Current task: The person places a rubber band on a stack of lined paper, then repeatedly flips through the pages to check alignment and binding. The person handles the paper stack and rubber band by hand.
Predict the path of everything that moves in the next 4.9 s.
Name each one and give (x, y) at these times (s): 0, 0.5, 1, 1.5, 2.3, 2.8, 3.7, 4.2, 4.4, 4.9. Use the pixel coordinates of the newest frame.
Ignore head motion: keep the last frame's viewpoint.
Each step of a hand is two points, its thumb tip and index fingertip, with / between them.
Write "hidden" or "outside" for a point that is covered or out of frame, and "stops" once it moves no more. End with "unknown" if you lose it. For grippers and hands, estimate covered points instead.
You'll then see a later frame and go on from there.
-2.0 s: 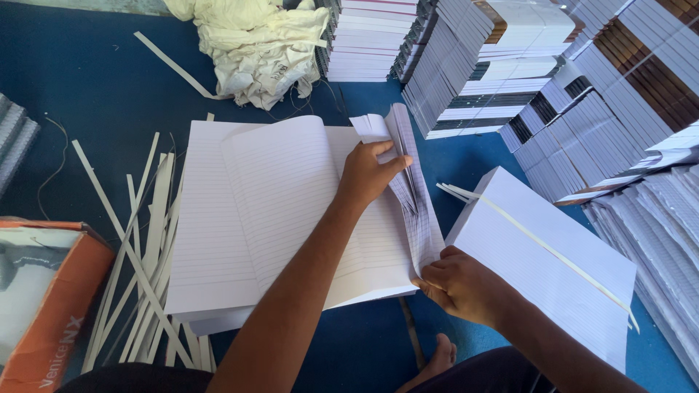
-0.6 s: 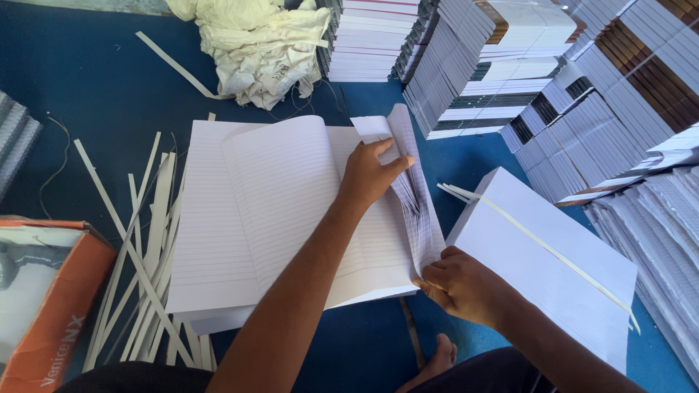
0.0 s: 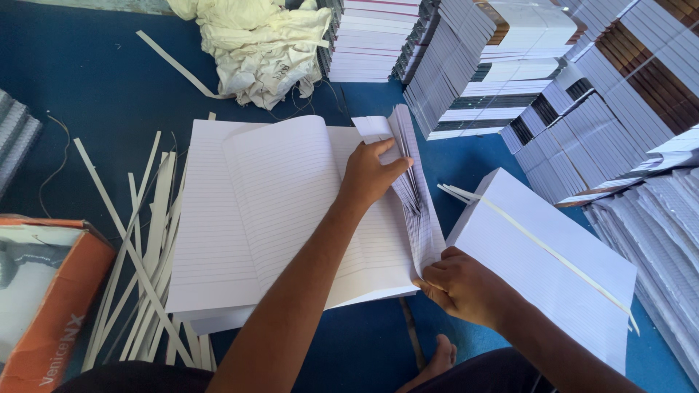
left hand: (413, 162)/(391, 140) (403, 162)/(380, 115) (411, 158)/(392, 141) stops

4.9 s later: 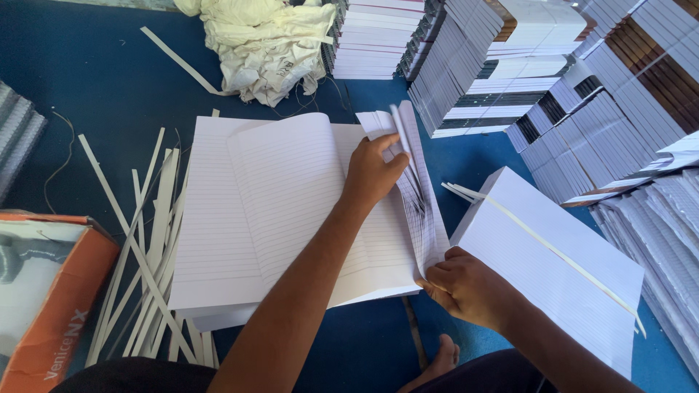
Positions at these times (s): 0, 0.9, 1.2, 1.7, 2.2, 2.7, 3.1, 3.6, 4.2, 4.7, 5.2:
left hand: (405, 158)/(399, 139) (421, 159)/(398, 142) (418, 158)/(396, 140) (412, 159)/(403, 146) (417, 158)/(398, 141) (403, 156)/(401, 135) (420, 156)/(395, 138) (417, 160)/(395, 139) (402, 162)/(392, 131) (414, 157)/(399, 145) (416, 160)/(395, 141)

